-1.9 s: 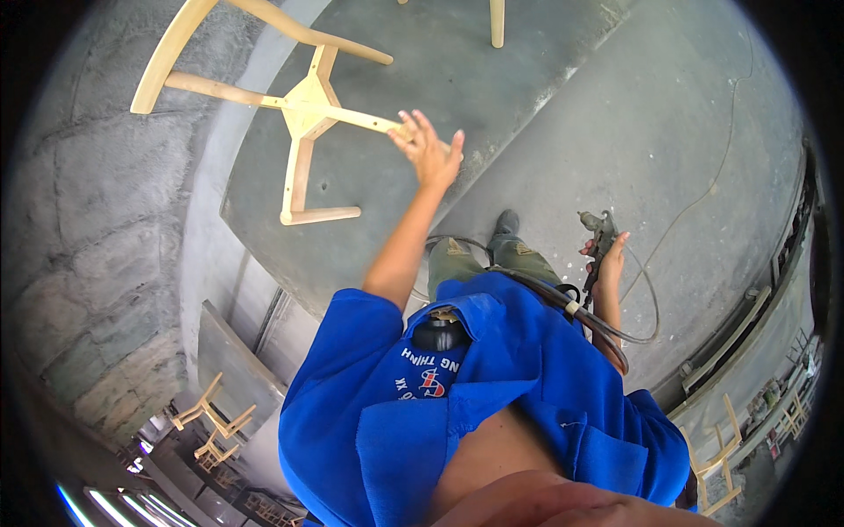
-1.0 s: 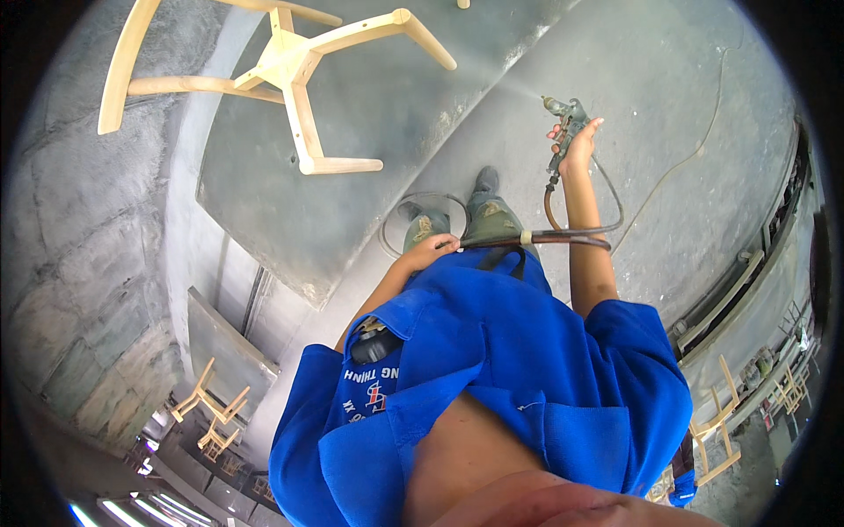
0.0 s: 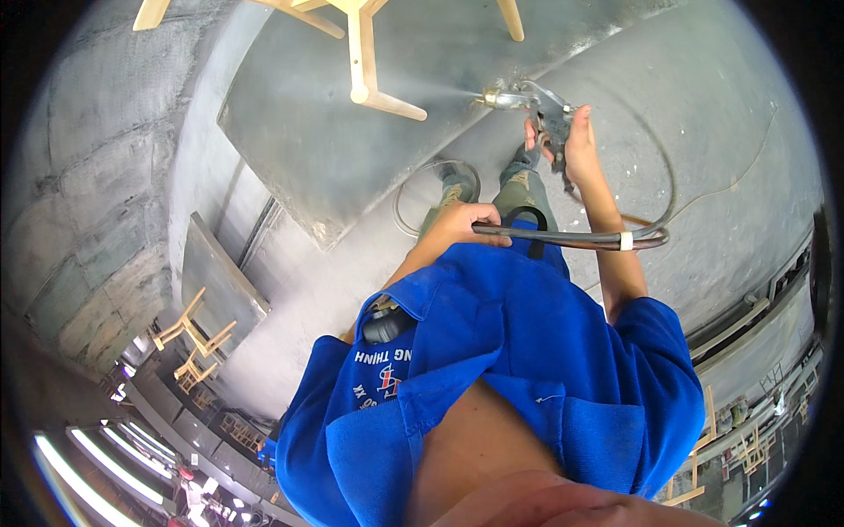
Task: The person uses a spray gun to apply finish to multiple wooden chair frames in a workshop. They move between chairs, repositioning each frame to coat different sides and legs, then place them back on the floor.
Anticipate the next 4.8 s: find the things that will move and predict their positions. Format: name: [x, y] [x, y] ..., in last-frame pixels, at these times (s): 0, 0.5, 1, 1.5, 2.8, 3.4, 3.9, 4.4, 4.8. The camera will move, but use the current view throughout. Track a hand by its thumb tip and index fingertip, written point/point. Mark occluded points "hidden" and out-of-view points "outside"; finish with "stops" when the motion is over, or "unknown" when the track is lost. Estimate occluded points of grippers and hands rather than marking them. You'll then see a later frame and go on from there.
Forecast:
metal spray gun: [546, 111] [513, 155] [480, 191] [491, 190] [472, 59] [499, 68] [511, 64] [430, 5] [357, 31]
spray gun hoses: [613, 241] [557, 262] [515, 311] [525, 307] [540, 148] [523, 153] [543, 177] [464, 224] [420, 205]
left hand: [505, 245]/[493, 232] [446, 264]/[435, 254] [405, 297]/[405, 281] [408, 285]/[410, 272] [466, 178]/[460, 180] [454, 174]/[451, 171] [395, 180]/[403, 172] [336, 208]/[354, 202] [309, 219]/[326, 213]
right hand: [583, 103]/[529, 109] [537, 143]/[504, 153] [498, 187]/[477, 180] [505, 176]/[493, 186] [496, 53]/[463, 60] [525, 77]/[496, 63] [536, 35]/[502, 47] outside/[419, 2] [385, 9]/[350, 34]

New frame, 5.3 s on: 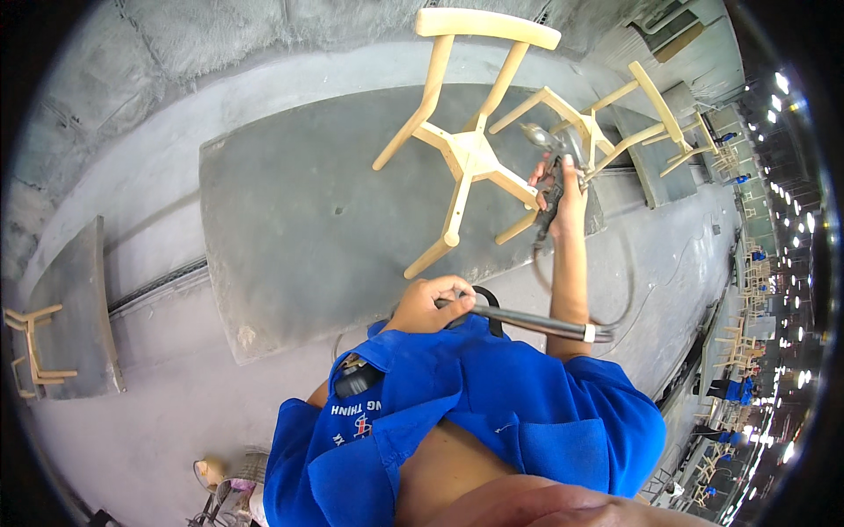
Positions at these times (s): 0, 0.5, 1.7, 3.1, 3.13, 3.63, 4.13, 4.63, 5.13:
wooden chair frame: [589, 129] [589, 129] [589, 129] [589, 129] [589, 129] [589, 129] [594, 132] [592, 167] [571, 170]
metal spray gun: [555, 155] [478, 44] [669, 139] [637, 265] [638, 265] [658, 222] [670, 233] [662, 199] [659, 163]
spray gun hoses: [580, 332] [563, 324] [634, 279] [662, 307] [661, 308] [656, 273] [664, 266] [668, 245] [672, 227]
left hand: [471, 299]/[471, 295] [434, 290]/[460, 277] [552, 269]/[547, 269] [633, 309]/[630, 310] [634, 309]/[631, 311] [665, 199]/[658, 181] [667, 138]/[659, 124] [667, 202]/[656, 181] [667, 155]/[653, 142]
right hand: [567, 158]/[544, 155] [473, 63]/[490, 48] [694, 157]/[662, 130] [642, 248]/[630, 262] [643, 250]/[632, 264] [665, 217]/[653, 225] [677, 230]/[665, 236] [669, 196]/[658, 203] [667, 161]/[655, 161]

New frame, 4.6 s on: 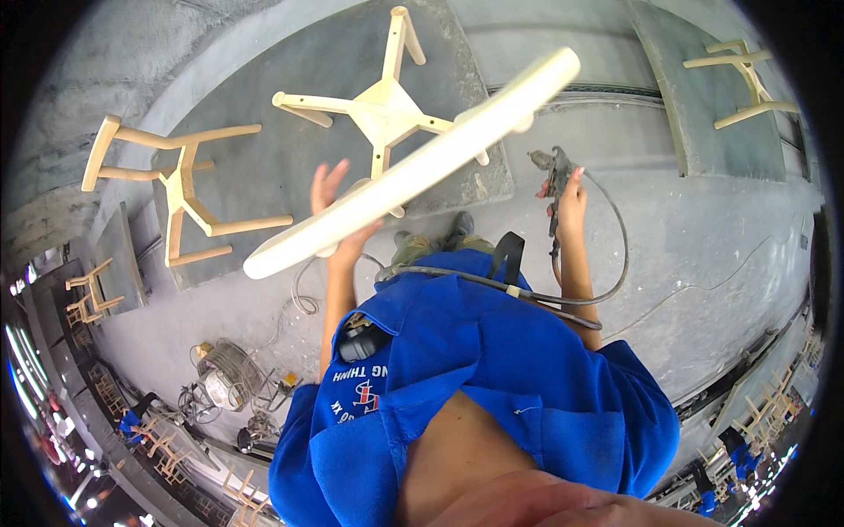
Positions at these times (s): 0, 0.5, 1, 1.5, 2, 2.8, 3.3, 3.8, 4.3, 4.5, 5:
wooden chair frame: [385, 112] [346, 124] [321, 90] [300, 58] [268, 76] [283, 43] [282, 44] [279, 46] [278, 46] [281, 52] [281, 74]
metal spray gun: [558, 171] [525, 75] [519, 137] [445, 207] [323, 104] [317, 112] [359, 91] [324, 109] [286, 133] [317, 112] [192, 101]
spray gun hoses: [513, 291] [486, 265] [468, 265] [423, 308] [312, 242] [315, 245] [337, 242] [331, 244] [327, 283] [346, 304] [272, 317]
left hand: [380, 215]/[324, 169] [198, 163]/[201, 134] [206, 82]/[158, 122] [324, 195]/[310, 198] [292, 159]/[283, 160] [284, 151]/[277, 152] [282, 151]/[275, 152] [280, 151]/[274, 153] [292, 168]/[286, 168] [304, 178]/[296, 177] [324, 203]/[309, 197]
right hand: [582, 166]/[549, 179] [563, 67]/[514, 73] [543, 129]/[514, 140] [456, 193]/[438, 211] [343, 86]/[317, 102] [342, 113]/[313, 116] [351, 100]/[360, 96] [325, 126]/[334, 111] [294, 149]/[296, 138] [335, 105]/[322, 117] [196, 132]/[218, 87]

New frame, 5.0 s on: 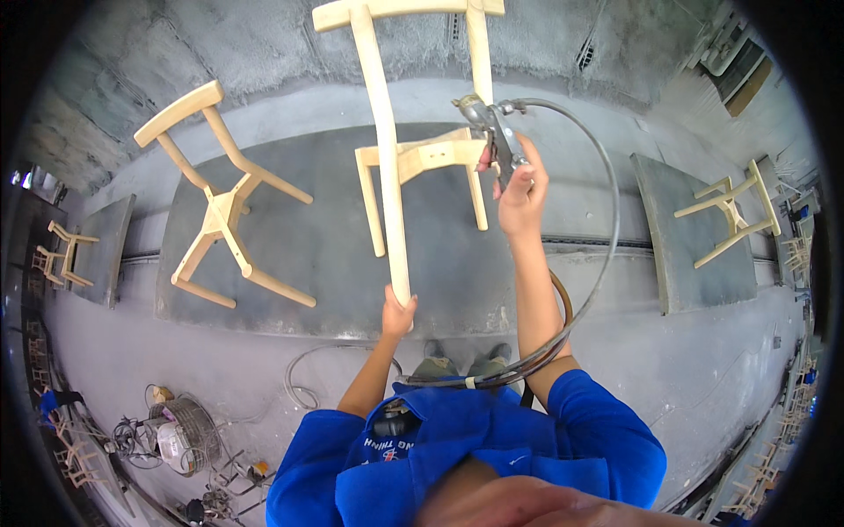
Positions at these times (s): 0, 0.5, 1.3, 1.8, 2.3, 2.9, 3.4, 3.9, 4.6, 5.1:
wooden chair frame: [425, 155] [435, 160] [432, 165] [446, 197] [464, 197] [465, 207] stops
metal spray gun: [493, 132] [604, 149] [496, 62] [685, 263] [627, 341] [611, 231] [620, 238] [616, 253] [584, 301] [640, 299]
spray gun hoses: [472, 382] [504, 372] [514, 386] [549, 399] [568, 412] [577, 339] [641, 353] [659, 355] [639, 367] [672, 372]
left hand: [414, 296]/[397, 285] [416, 303]/[397, 291] [416, 307]/[398, 297] [425, 332]/[407, 327] [415, 277]/[388, 275] [451, 389]/[451, 401] [500, 372]/[495, 382] [519, 367]/[515, 381] [522, 382]/[524, 394] [557, 368]/[549, 384]
right hand: [528, 166]/[494, 138] [639, 167]/[598, 144] [538, 62]/[485, 78] [712, 278]/[677, 256] [652, 343]/[619, 340] [634, 230]/[605, 226] [642, 236]/[613, 232] [634, 242]/[607, 252] [594, 289]/[580, 307] [659, 292]/[629, 298]

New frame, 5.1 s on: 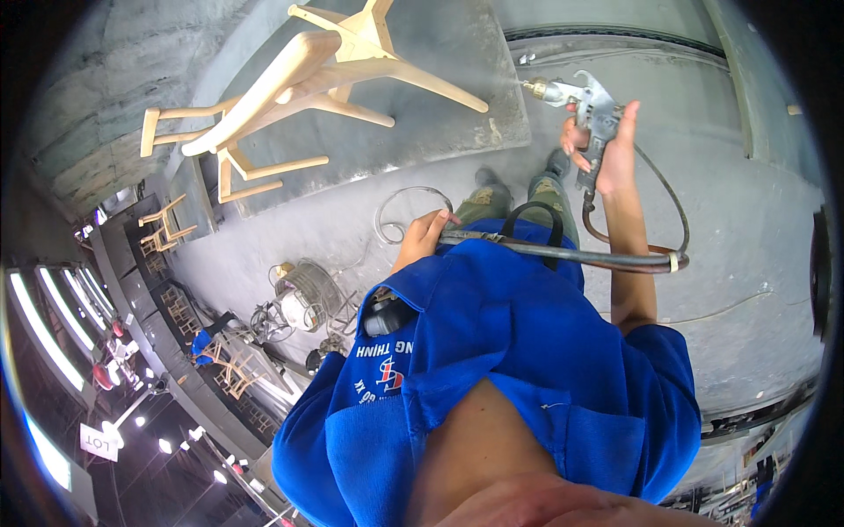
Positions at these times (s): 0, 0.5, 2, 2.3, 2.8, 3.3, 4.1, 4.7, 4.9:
metal spray gun: [593, 111] [555, 179] [414, 207] [424, 187] [418, 159] [419, 184] [206, 281] [273, 376] [327, 297]
spray gun hoses: [659, 262] [559, 312] [424, 358] [423, 355] [466, 282] [415, 282] [291, 359] [300, 339] [318, 352]
left hand: [444, 211]/[453, 226] [381, 227]/[395, 238] [333, 239]/[347, 244] [332, 243]/[347, 250] [326, 244]/[343, 251] [313, 227]/[327, 235] [300, 211]/[316, 219] [252, 166]/[252, 144] [198, 130]/[212, 103]
right hand: [640, 104]/[568, 109] [584, 176]/[547, 174] [409, 215]/[420, 206] [412, 191]/[425, 187] [418, 152]/[418, 161] [431, 181]/[415, 181] [201, 288]/[219, 269] [260, 378]/[289, 362] [318, 308]/[337, 289]

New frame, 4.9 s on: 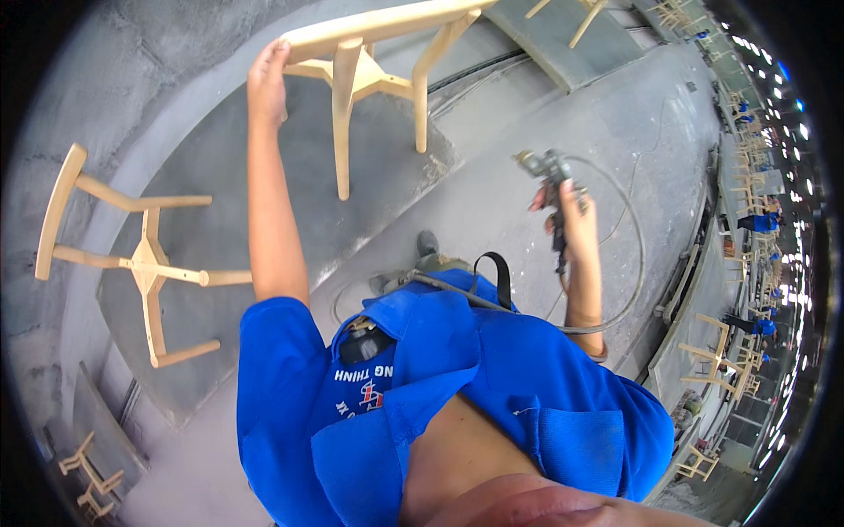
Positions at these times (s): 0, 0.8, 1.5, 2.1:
wooden chair frame: [359, 74] [375, 123] [361, 80] [361, 80]
metal spray gun: [555, 178] [530, 173] [594, 72] [516, 111]
spray gun hoses: [554, 329] [533, 255] [579, 178] [534, 189]
left hand: [280, 42]/[287, 36] [524, 108]/[529, 94] [459, 203]/[453, 199] [476, 215]/[466, 226]
right hand: [566, 178]/[543, 186] [538, 174]/[520, 180] [621, 79]/[575, 70] [524, 97]/[511, 114]

